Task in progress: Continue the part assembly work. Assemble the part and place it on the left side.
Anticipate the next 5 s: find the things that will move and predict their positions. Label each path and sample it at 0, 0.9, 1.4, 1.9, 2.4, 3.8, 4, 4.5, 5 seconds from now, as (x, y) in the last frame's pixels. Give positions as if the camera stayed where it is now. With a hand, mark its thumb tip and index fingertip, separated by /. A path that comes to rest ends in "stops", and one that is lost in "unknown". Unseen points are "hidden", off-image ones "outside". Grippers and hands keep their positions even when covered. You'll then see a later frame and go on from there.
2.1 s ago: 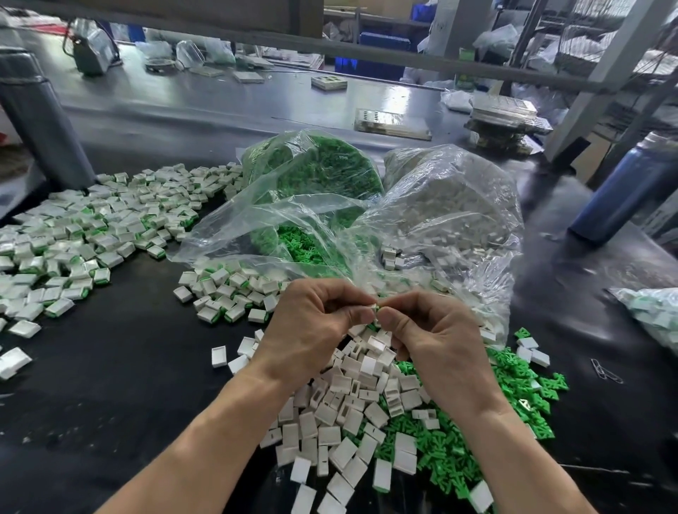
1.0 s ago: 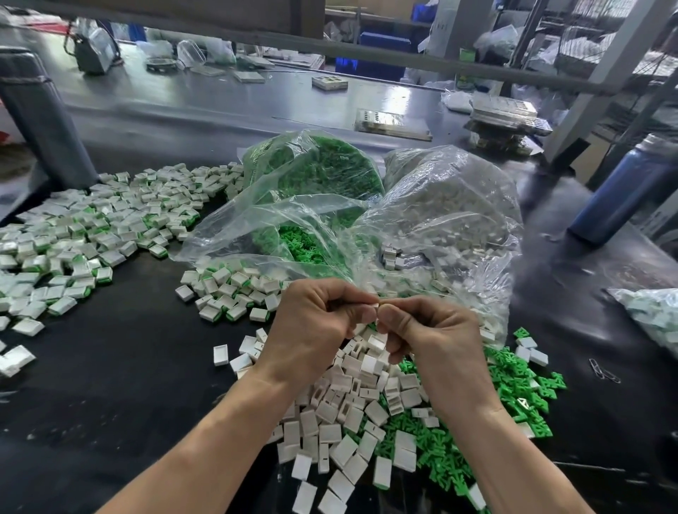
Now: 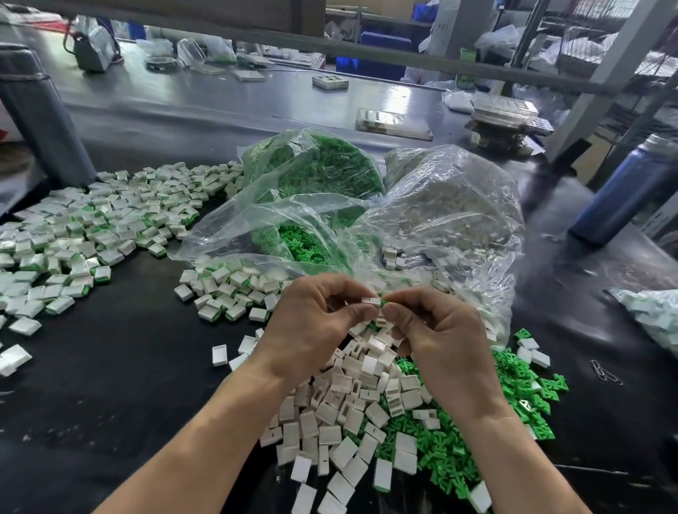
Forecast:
white plastic housing with green insert: (372, 302) (375, 303) (406, 306) (409, 310) (407, 310) hidden hidden hidden hidden
left hand: (375, 310)/(374, 301) (375, 310)/(379, 301) (410, 317)/(411, 307) (414, 319)/(413, 309) (411, 319)/(412, 309) (280, 268)/(270, 273) (335, 296)/(328, 295) (375, 323)/(379, 308) (359, 295)/(357, 281)
right hand: (384, 312)/(381, 305) (388, 307)/(378, 304) (416, 276)/(383, 322) (419, 282)/(377, 304) (423, 282)/(373, 280) (400, 297)/(392, 310) (401, 298)/(397, 313) (401, 321)/(403, 325) (391, 348)/(402, 351)

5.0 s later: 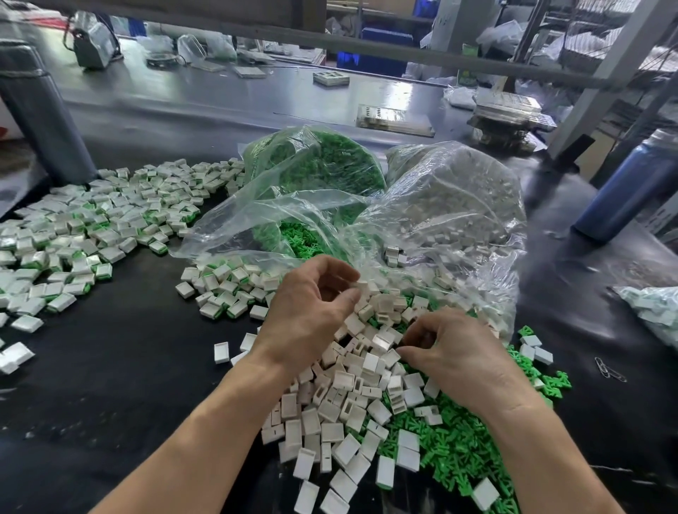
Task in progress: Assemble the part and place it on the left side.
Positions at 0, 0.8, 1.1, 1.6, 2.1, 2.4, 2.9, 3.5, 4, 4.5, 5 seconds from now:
white plastic housing: (357, 286) (367, 287) (374, 291) (376, 295) (382, 297) (380, 293) (379, 306) (395, 299) (405, 312) stops
green plastic insert: hidden (399, 291) (392, 292) (390, 293) (391, 293) (391, 293) (400, 296) (410, 299) (416, 312) hidden hidden
left hand: (361, 293)/(359, 278) (366, 296)/(366, 281) (373, 303)/(374, 287) (380, 306)/(381, 293) (378, 306)/(378, 291) (386, 309)/(384, 287) (374, 312)/(393, 295) (400, 311)/(402, 294) (411, 323)/(408, 314) stops
right hand: (393, 345)/(404, 348) (397, 305)/(400, 287) (394, 306)/(394, 291) (395, 308)/(394, 291) (393, 305)/(393, 287) (397, 300)/(386, 296) (390, 311)/(385, 316) (417, 273)/(377, 310) (417, 280)/(375, 306) (420, 284)/(371, 287) (421, 281)/(371, 283)

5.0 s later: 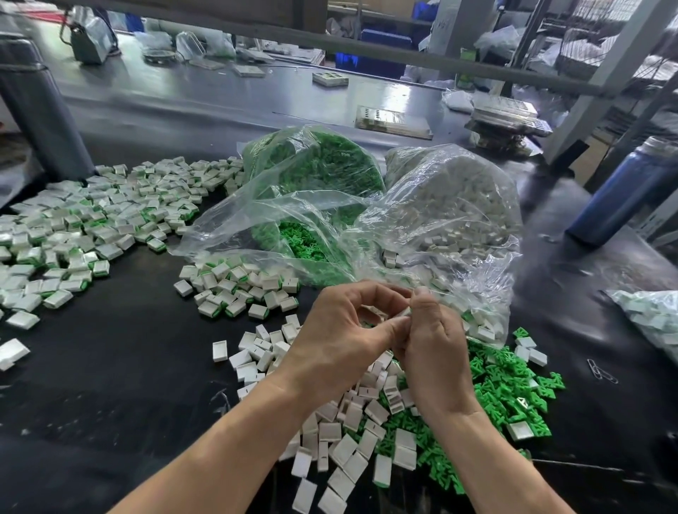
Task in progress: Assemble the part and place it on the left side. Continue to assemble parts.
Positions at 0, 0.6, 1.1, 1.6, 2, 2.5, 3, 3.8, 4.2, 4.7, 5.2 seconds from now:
white plastic housing: (403, 313) (374, 301) hidden hidden hidden hidden hidden hidden hidden hidden hidden
green plastic insert: hidden hidden hidden hidden hidden hidden hidden hidden (390, 293) (381, 301) (381, 303)
left hand: (412, 322)/(409, 318) (385, 309)/(379, 301) (286, 275)/(284, 270) (265, 268)/(261, 269) (321, 289)/(319, 287) (345, 320)/(356, 306) (348, 298)/(356, 292) (379, 312)/(371, 293) (384, 315)/(371, 297) (384, 315)/(374, 298) (381, 325)/(373, 306)
right hand: (420, 282)/(370, 284) (385, 300)/(381, 298) (412, 300)/(418, 320) (402, 329)/(400, 325) (398, 332)/(396, 320) (394, 330)/(396, 322) (403, 334)/(401, 325) (405, 300)/(398, 298) (399, 300)/(394, 283) (388, 311)/(386, 299) (381, 314)/(385, 303)

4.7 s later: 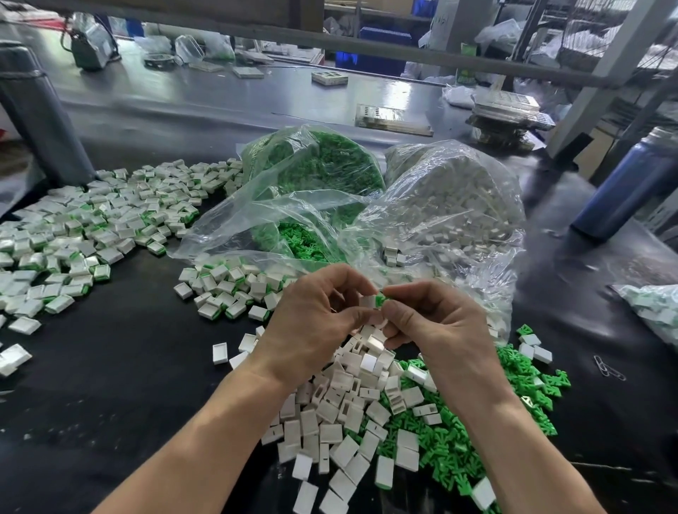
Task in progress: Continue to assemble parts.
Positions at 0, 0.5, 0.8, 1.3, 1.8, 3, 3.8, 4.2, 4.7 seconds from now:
white plastic housing: (368, 302) (369, 307) (371, 303) (370, 300) (374, 302) (407, 310) (399, 306) (399, 304) (378, 294)
green plastic insert: (380, 300) (380, 302) (382, 300) (380, 299) hidden (415, 310) hidden hidden hidden
left hand: (384, 315)/(374, 298) (381, 324)/(372, 305) (375, 314)/(375, 299) (370, 308)/(371, 295) (369, 309)/(375, 301) (411, 321)/(411, 307) (409, 313)/(406, 306) (406, 312)/(402, 304) (383, 303)/(376, 290)
right hand: (387, 310)/(386, 298) (381, 313)/(385, 302) (385, 309)/(384, 297) (390, 304)/(384, 298) (383, 311)/(381, 305) (418, 274)/(380, 309) (412, 275)/(365, 271) (416, 269)/(365, 298) (388, 295)/(385, 296)

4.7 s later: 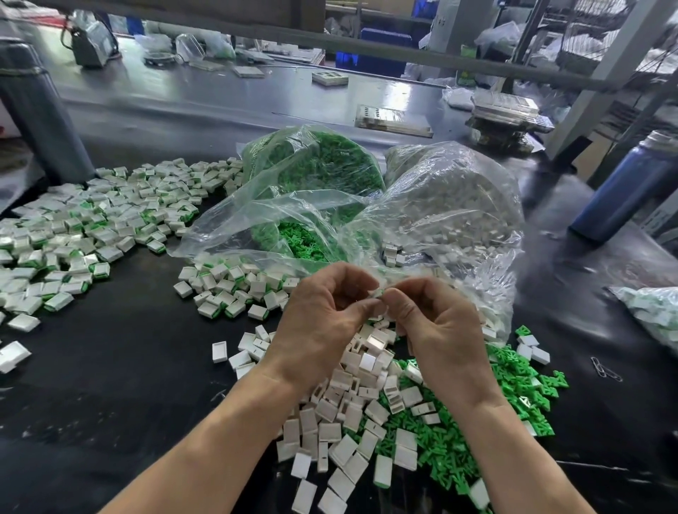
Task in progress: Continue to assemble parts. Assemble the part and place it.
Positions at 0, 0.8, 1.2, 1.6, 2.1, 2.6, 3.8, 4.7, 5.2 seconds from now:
white plastic housing: hidden hidden hidden hidden hidden (366, 287) (368, 292) (366, 299) (367, 304)
green plastic insert: hidden hidden hidden hidden hidden (385, 283) (378, 287) (375, 300) (379, 297)
left hand: (383, 303)/(376, 290) (282, 271)/(275, 269) (305, 271)/(298, 269) (331, 304)/(334, 296) (341, 309)/(335, 306) (365, 300)/(359, 280) (371, 302)/(371, 286) (366, 305)/(368, 300) (357, 310)/(368, 304)
right hand: (387, 295)/(384, 296) (417, 303)/(423, 318) (401, 319)/(400, 318) (373, 316)/(368, 307) (364, 312)/(367, 313) (395, 292)/(388, 285) (381, 297)/(383, 288) (379, 309)/(376, 303) (380, 312)/(373, 310)

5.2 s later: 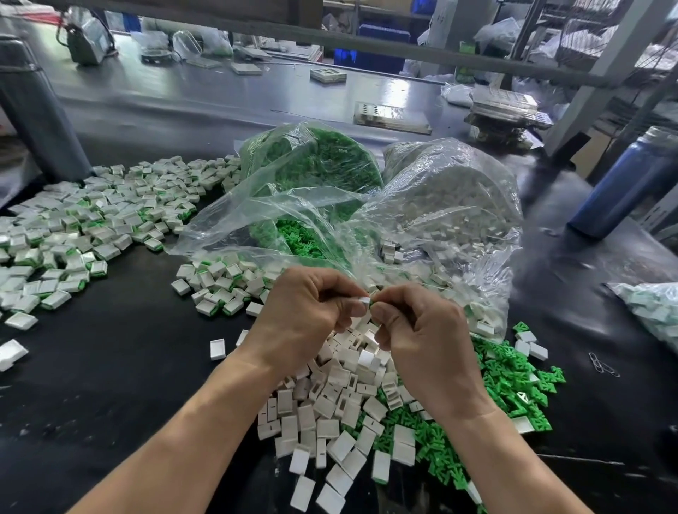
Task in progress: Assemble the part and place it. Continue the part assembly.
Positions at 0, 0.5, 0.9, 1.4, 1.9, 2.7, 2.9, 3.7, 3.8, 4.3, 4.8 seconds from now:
white plastic housing: (364, 301) (366, 296) (376, 288) (403, 303) (400, 301) (395, 302) (396, 298) (373, 286) (373, 287) hidden hidden
green plastic insert: (377, 294) (382, 291) (386, 289) (410, 303) hidden hidden hidden (379, 284) (378, 284) hidden hidden
left hand: (355, 307)/(366, 301) (361, 301)/(367, 295) (380, 294)/(378, 286) (408, 313)/(404, 303) (405, 310)/(402, 304) (405, 311)/(399, 303) (404, 308)/(401, 299) (380, 295)/(370, 284) (377, 296)/(370, 286) (304, 281)/(303, 283) (279, 267)/(270, 267)
right hand: (378, 309)/(371, 306) (376, 302)/(371, 303) (416, 268)/(382, 282) (410, 272)/(377, 305) (408, 272)/(364, 274) (408, 274)/(364, 266) (407, 272)/(362, 269) (384, 287)/(380, 285) (383, 287)/(379, 286) (403, 288)/(400, 290) (406, 292)/(404, 302)

